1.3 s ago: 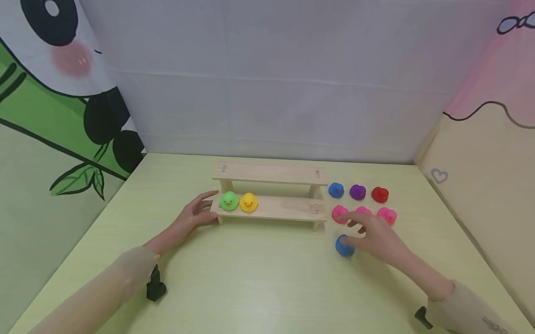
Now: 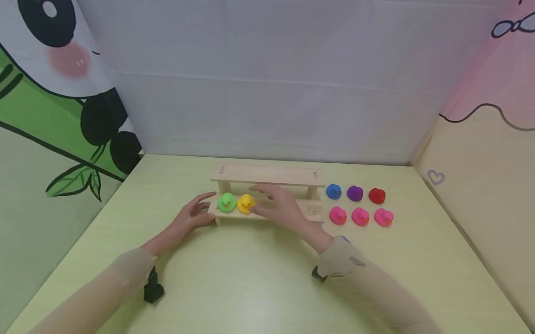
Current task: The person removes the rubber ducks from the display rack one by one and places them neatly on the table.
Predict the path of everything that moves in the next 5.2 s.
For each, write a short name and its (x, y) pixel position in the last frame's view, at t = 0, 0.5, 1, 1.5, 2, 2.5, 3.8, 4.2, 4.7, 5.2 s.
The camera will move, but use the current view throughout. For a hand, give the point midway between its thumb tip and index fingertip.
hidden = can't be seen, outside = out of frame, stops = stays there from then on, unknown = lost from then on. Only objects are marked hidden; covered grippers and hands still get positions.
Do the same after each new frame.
yellow rubber duck: (246, 204) (246, 204) (246, 203) (247, 204) (256, 202) (270, 206) (354, 235) (368, 240) (369, 247) (368, 249)
right hand: (243, 199) (235, 202) (236, 202) (237, 202) (246, 200) (261, 203) (348, 236) (360, 240) (362, 248) (361, 250)

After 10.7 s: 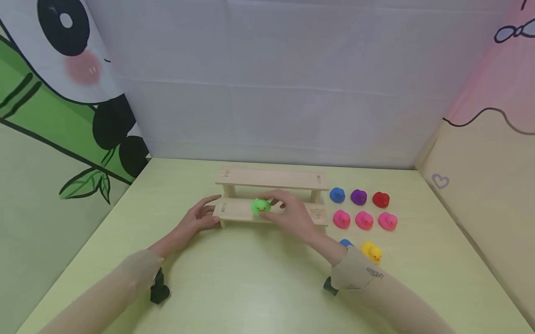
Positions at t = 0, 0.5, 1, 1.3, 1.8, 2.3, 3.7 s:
green rubber duck: (261, 207) (292, 207) (326, 214) (341, 218) (368, 225) (392, 237) (398, 254)
right hand: (251, 205) (284, 206) (320, 213) (336, 218) (362, 227) (385, 238) (389, 256)

